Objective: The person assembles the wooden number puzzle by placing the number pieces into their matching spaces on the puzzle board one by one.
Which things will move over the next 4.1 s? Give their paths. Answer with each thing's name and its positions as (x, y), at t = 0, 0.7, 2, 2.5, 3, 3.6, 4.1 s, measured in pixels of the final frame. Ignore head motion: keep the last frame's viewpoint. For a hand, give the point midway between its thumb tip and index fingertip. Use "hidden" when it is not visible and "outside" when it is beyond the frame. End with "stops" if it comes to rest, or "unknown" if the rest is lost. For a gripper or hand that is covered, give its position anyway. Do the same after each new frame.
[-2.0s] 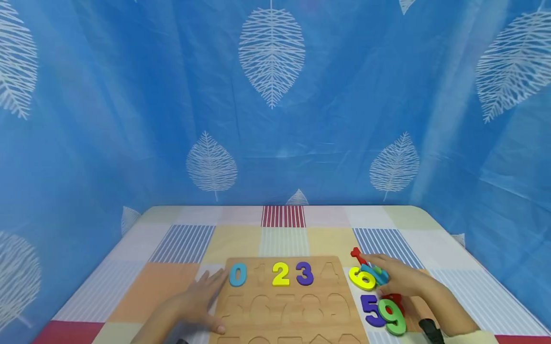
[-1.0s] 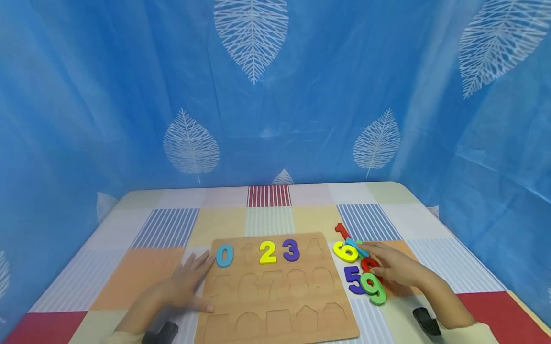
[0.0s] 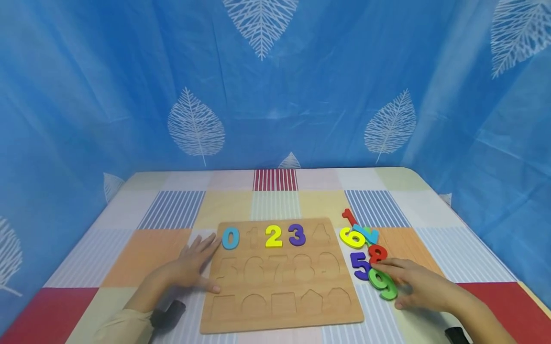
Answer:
green number 9 piece: (383, 284) (378, 276) (341, 249) (332, 253) (331, 257) (332, 260) (331, 262)
right hand: (381, 289) (377, 282) (341, 253) (332, 256) (331, 262) (331, 266) (331, 268)

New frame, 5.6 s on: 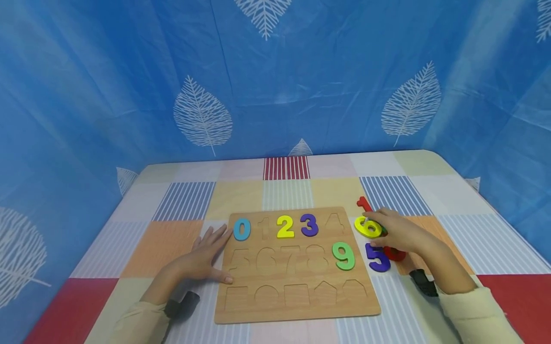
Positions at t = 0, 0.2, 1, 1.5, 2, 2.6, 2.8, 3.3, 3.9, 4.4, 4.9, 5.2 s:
purple number 5 piece: (377, 257) (377, 257) (376, 254) (374, 251) (350, 240) (309, 236) (296, 235) (251, 245) (235, 260) (235, 262) (238, 260) (240, 260)
right hand: (369, 233) (374, 246) (373, 261) (371, 257) (348, 247) (307, 241) (294, 240) (249, 249) (232, 257) (232, 258) (237, 263) (250, 271)

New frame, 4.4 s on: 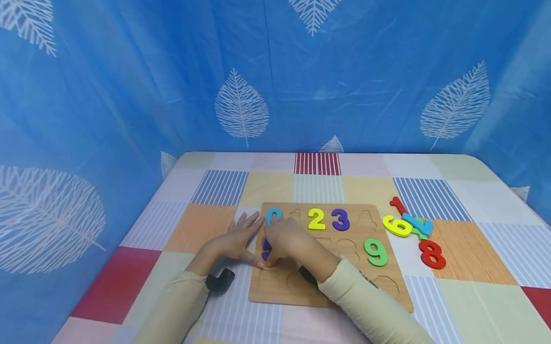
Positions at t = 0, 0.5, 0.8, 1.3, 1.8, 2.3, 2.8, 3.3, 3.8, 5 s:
blue number 7 piece: (419, 225) (419, 225) (419, 225) (419, 225) (419, 225) (419, 225) (417, 219) (414, 219) (413, 219) (349, 231)
right hand: (267, 245) (271, 250) (284, 259) (318, 252) (372, 225) (416, 222) (419, 227) (409, 220) (411, 225) (347, 233)

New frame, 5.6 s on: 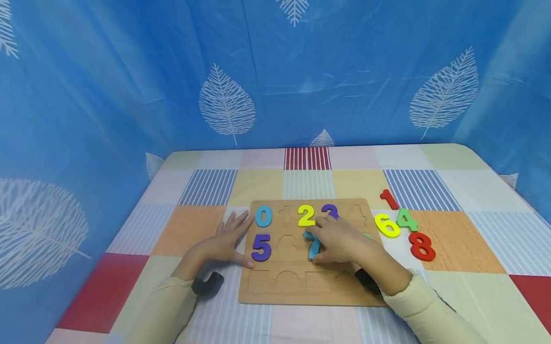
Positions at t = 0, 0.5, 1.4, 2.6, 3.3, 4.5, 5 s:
green number 4 piece: (407, 221) (407, 221) (407, 221) (406, 217) (407, 215) (358, 211) (357, 212)
right hand: (310, 248) (310, 249) (339, 228) (404, 219) (405, 220) (358, 214) (357, 215)

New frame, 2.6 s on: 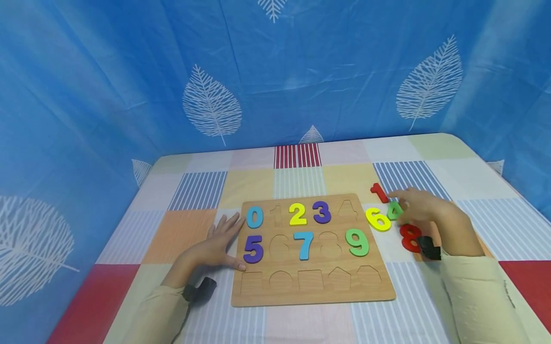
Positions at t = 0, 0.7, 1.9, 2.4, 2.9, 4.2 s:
green number 4 piece: (394, 210) (395, 208) (347, 207) stops
right hand: (393, 212) (395, 213) (348, 210) (347, 210) (346, 211) (376, 224)

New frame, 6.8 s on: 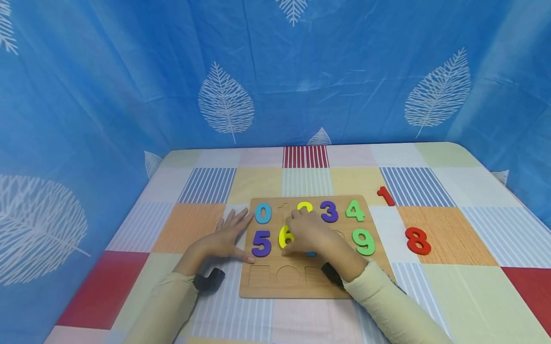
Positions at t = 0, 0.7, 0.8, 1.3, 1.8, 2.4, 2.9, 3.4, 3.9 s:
red number 8 piece: (418, 241) (418, 241) (418, 241) (418, 241) (418, 240) (419, 239) (417, 239) (410, 234) (383, 227)
right hand: (287, 241) (285, 247) (285, 249) (310, 227) (359, 227) (412, 243) (414, 243) (408, 236) (382, 229)

